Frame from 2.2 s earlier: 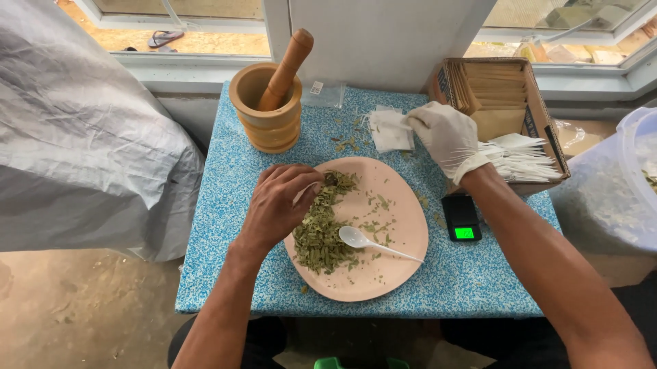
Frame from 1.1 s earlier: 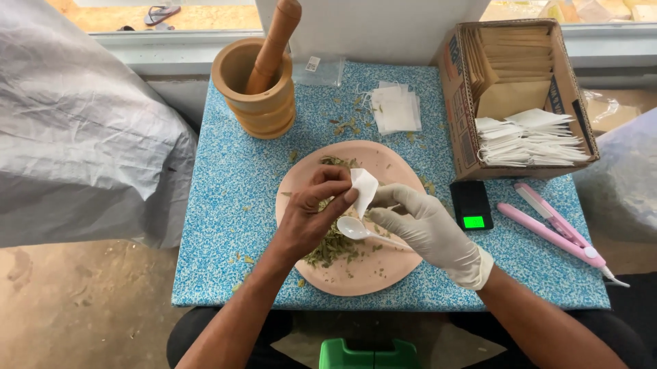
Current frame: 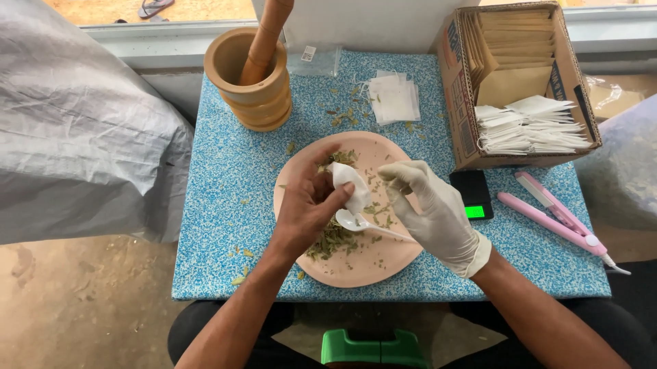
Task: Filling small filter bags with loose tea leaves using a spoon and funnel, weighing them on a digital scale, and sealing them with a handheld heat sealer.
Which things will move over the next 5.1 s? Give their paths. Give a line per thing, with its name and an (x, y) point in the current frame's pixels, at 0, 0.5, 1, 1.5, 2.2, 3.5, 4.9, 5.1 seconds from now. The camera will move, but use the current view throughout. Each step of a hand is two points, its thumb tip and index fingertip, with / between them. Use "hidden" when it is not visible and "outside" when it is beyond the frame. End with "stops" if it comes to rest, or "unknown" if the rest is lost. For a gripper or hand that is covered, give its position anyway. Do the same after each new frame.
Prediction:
small white filter bag: (351, 188) (348, 184) (370, 185) (341, 188) (287, 175) (289, 183) (299, 212) (300, 210)
white plastic spoon: (371, 227) (371, 227) (371, 227) (371, 227) (371, 218) (348, 238) (371, 216) (369, 212)
left hand: (351, 187)/(339, 146) (345, 181)/(345, 160) (363, 199)/(341, 149) (347, 202)/(349, 175) (302, 184)/(298, 150) (305, 193)/(302, 156) (305, 225)/(321, 193) (305, 223)/(320, 189)
right hand: (390, 187)/(382, 168) (376, 207)/(361, 178) (384, 192)/(382, 179) (375, 213)/(373, 177) (390, 219)/(385, 213) (362, 239)/(350, 232) (385, 215)/(379, 215) (383, 214)/(373, 207)

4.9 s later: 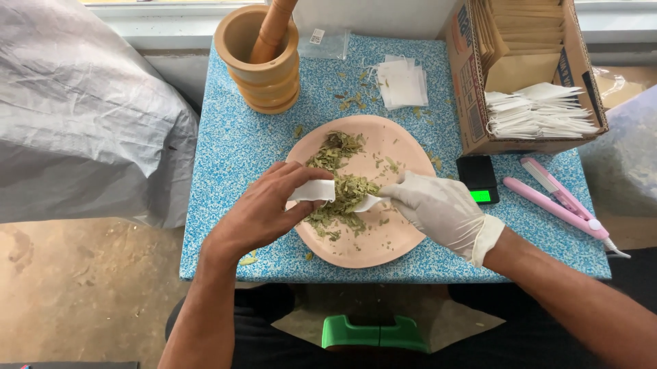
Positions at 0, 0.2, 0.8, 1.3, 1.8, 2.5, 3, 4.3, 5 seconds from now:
small white filter bag: (312, 191) (313, 188) (337, 197) (354, 207) (361, 201) (354, 194) (290, 159) (348, 195) (347, 192)
white plastic spoon: (380, 199) (378, 195) (419, 186) (415, 191) (405, 191) (412, 178) (416, 158) (411, 175) (388, 177)
left hand: (318, 204)/(334, 172) (318, 202)/(333, 168) (337, 210)/(359, 173) (359, 227)/(377, 178) (365, 216)/(374, 168) (362, 211)/(371, 161) (304, 175)/(299, 122) (363, 219)/(368, 167) (360, 207)/(366, 169)
right hand: (393, 198)/(387, 198) (391, 197)/(381, 190) (435, 182)/(412, 179) (423, 193)/(407, 184) (436, 182)/(410, 188) (451, 166)/(424, 171) (425, 153)/(433, 161) (423, 168)/(407, 167) (430, 161)/(408, 173)

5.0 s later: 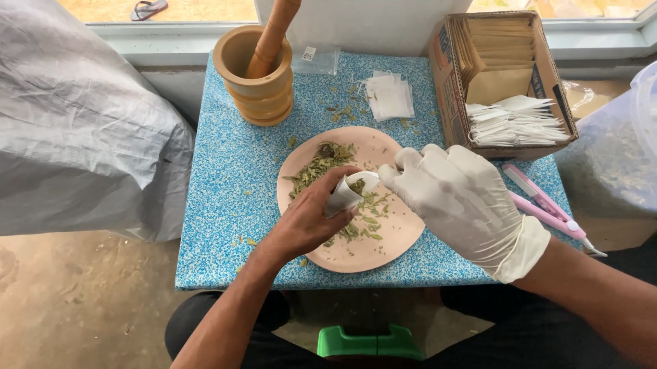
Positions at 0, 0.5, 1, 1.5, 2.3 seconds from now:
small white filter bag: (343, 196) (335, 189) (337, 190) (344, 193) (330, 184)
white plastic spoon: (381, 176) (406, 156) (377, 208) stops
left hand: (355, 210)/(360, 174) (352, 202)/(353, 170) (350, 203)/(356, 165) (352, 207)/(360, 166) (342, 196)/(344, 151)
right hand: (419, 164)/(399, 175) (419, 157)/(413, 148) (381, 213)/(383, 208) (363, 205)/(362, 193) (383, 148)/(383, 148)

